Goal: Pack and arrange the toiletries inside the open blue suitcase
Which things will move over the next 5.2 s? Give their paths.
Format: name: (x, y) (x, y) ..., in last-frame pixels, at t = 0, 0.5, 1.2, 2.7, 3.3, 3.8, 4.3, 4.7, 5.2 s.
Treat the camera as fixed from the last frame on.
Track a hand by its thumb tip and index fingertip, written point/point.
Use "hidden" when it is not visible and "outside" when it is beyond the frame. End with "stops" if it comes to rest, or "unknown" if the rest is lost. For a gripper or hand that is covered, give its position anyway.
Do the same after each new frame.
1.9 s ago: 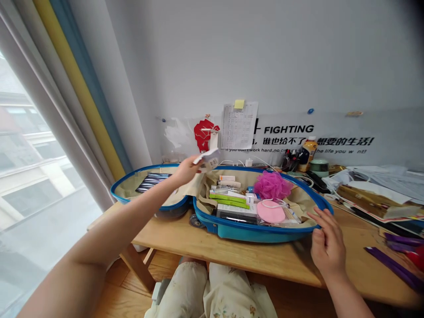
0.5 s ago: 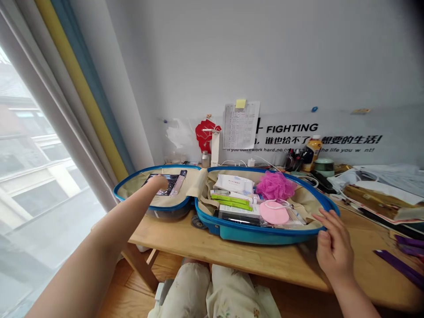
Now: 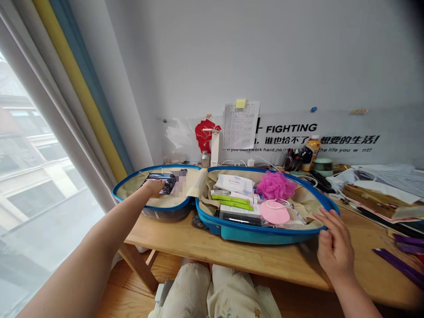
open blue suitcase: (217, 201) (217, 201) (217, 201) (223, 201) (250, 203) stops
pack of dark toothbrushes: hidden (171, 164) (238, 196) (253, 197) (281, 197) (283, 196) (280, 169) (206, 180) (190, 186)
right hand: (320, 230)/(311, 216) (320, 230)/(311, 217) (321, 230)/(311, 216) (277, 205)/(276, 196) (285, 194)/(292, 198) (286, 189)/(291, 195) (281, 153)/(282, 152) (200, 167)/(200, 164) (185, 180)/(187, 176)

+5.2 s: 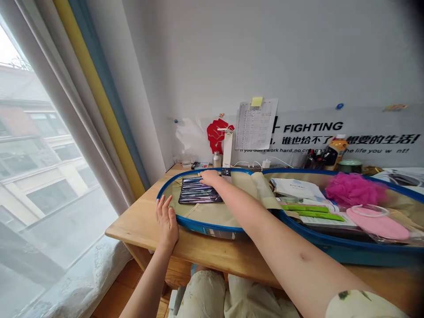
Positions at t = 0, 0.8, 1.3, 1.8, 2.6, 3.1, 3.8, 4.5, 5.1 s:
white tissue packet: (297, 188) (297, 188) (297, 188) (297, 188) (295, 188) (292, 187) (289, 167) (183, 202) (190, 205)
right hand: (199, 182)/(201, 178) (208, 202)/(202, 190) (205, 204)/(197, 193) (280, 181)/(270, 172) (300, 201)/(285, 177) (299, 198)/(284, 182) (295, 180)/(288, 158) (181, 211)/(183, 193) (236, 169)/(234, 171)

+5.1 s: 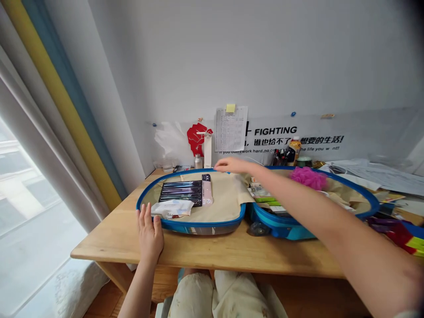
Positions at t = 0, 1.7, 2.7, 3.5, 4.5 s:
long lime green sachet: (266, 200) (256, 172) hidden (207, 206) (207, 206)
right hand: (215, 170)/(213, 172) (260, 178)/(260, 175) unknown

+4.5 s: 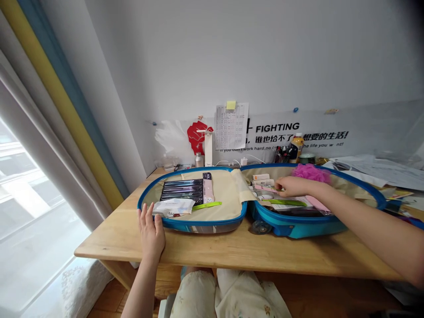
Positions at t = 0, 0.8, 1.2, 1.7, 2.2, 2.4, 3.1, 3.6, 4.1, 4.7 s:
long lime green sachet: (288, 202) (288, 202) (288, 202) (288, 202) (275, 199) (277, 199) (226, 190) (205, 203) stops

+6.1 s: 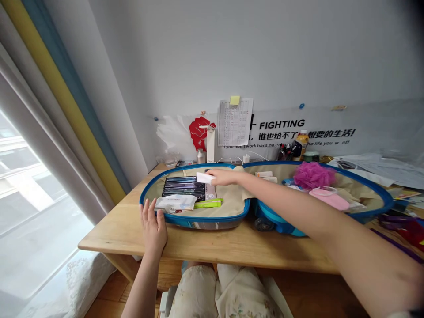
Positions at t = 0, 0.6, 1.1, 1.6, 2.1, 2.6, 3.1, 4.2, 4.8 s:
white tube: (205, 178) (189, 194) stops
magenta bath pouf: (314, 176) (314, 176) (274, 160) (244, 148) (159, 185) stops
small slim tube: hidden (267, 187) (267, 187) (267, 187) (267, 187) (267, 187) (267, 187) (185, 180) (183, 191)
right hand: (212, 183)/(204, 178) (197, 186)/(192, 181) unknown

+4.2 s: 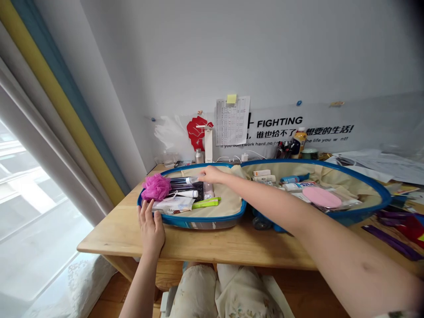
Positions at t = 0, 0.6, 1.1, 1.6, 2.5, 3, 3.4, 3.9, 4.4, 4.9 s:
small slim tube: (183, 180) (181, 191) stops
small white bottle: (271, 191) (271, 191) (271, 191) (240, 184) (197, 174) (180, 183) stops
small peach and white tube: (262, 172) (262, 172) (262, 172) (262, 172) (262, 172) (262, 172) (262, 172) (262, 172) (261, 172) (258, 158)
right hand: (196, 179)/(198, 178) (190, 184)/(186, 183) (264, 179)/(262, 177) unknown

